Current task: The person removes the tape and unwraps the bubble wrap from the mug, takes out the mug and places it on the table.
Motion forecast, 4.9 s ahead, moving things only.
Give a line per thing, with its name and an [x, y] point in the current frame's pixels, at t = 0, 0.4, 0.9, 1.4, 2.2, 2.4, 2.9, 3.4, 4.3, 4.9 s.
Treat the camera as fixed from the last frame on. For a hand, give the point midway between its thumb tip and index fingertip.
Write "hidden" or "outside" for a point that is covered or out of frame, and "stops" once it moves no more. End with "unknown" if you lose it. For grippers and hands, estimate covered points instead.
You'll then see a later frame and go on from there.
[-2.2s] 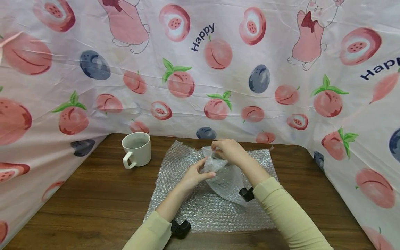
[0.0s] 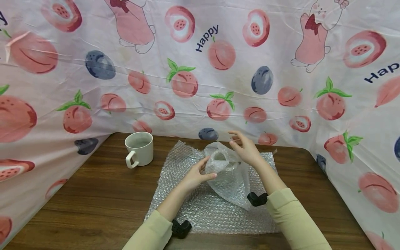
right hand: [222, 137] [228, 138] [240, 142] [249, 149] [258, 157] [263, 158] [263, 160] [266, 162] [253, 169] [245, 170]

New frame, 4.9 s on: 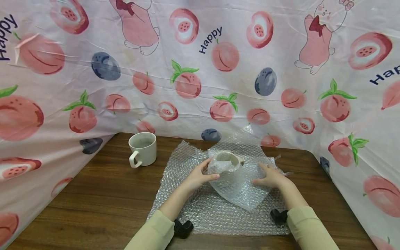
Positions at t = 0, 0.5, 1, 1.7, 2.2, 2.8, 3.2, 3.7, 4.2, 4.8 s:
left hand: [208, 165] [209, 164] [210, 162] [214, 166] [214, 166] [214, 163] [212, 163] [209, 164] [205, 162] [200, 162]

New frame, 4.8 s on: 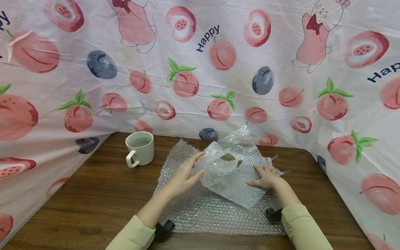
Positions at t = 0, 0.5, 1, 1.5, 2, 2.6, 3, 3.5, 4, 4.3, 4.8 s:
bubble wrap sheet: [233, 173] [233, 173] [231, 173] [229, 174] [225, 175] [222, 176] [219, 177] [217, 177] [216, 178] stops
left hand: [198, 161] [198, 164] [191, 161] [184, 159] [175, 165] [170, 172] [169, 179] [167, 187] [164, 202] [164, 199] [164, 199]

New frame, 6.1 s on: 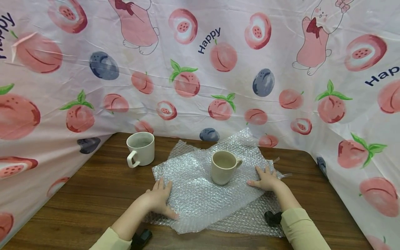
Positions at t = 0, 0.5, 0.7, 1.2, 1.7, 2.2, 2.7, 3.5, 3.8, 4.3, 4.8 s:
left hand: [168, 198] [167, 201] [168, 200] [167, 200] [166, 196] [171, 185] [181, 173] [201, 161] [207, 161] [211, 162] [214, 162]

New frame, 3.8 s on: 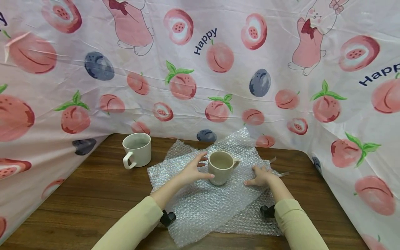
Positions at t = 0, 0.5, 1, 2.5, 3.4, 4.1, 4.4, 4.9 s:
beige mug: [221, 167] [221, 167] [221, 167] [222, 167] [219, 165] [213, 164] [206, 164] [193, 167]
left hand: [203, 162] [207, 163] [211, 163] [212, 163] [211, 163] [205, 162] [197, 162] [184, 165]

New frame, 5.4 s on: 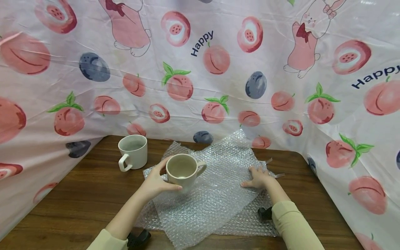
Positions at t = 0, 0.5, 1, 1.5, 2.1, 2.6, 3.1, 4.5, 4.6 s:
beige mug: [182, 172] [174, 173] [163, 172] [154, 175] [144, 179] [134, 182] [129, 183] [123, 186] [122, 185]
left hand: [174, 171] [166, 172] [155, 170] [145, 172] [134, 176] [125, 179] [120, 180] [114, 182] [114, 182]

